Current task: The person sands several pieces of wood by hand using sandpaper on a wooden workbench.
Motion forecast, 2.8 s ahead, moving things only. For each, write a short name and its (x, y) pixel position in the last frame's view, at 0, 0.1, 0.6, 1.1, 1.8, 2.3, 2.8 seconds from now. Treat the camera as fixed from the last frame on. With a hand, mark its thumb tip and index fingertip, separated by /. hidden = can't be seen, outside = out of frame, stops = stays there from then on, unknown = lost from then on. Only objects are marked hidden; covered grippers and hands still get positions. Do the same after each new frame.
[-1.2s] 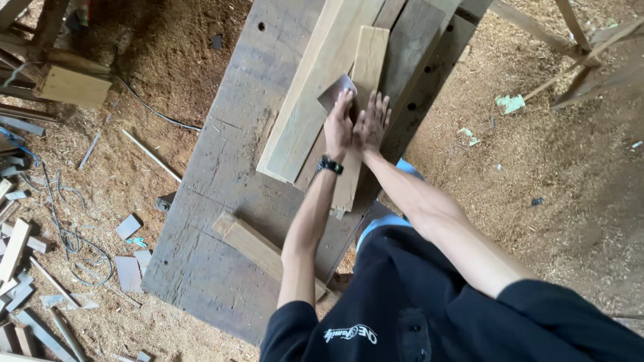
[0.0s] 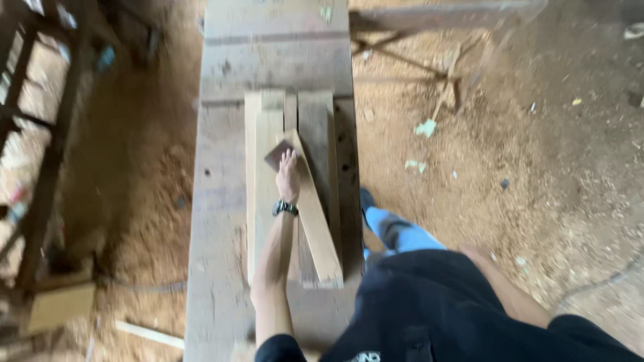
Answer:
dark sandpaper sheet: (281, 156) (286, 160) (313, 205) (306, 212) (308, 205) (310, 210) (306, 210)
short light wooden plank: (310, 208) (305, 198) (298, 184) stops
left hand: (291, 166)/(295, 150) (298, 174)/(304, 162) (326, 223)/(326, 207) (315, 225)/(311, 218) (315, 223)/(309, 212) (316, 225)/(299, 209) (309, 220)/(298, 214)
right hand: (452, 242)/(454, 244) (444, 235)/(447, 237) (335, 208)/(328, 188) (315, 223)/(309, 206) (325, 229)/(312, 208) (311, 226)/(314, 205) (312, 221)/(310, 199)

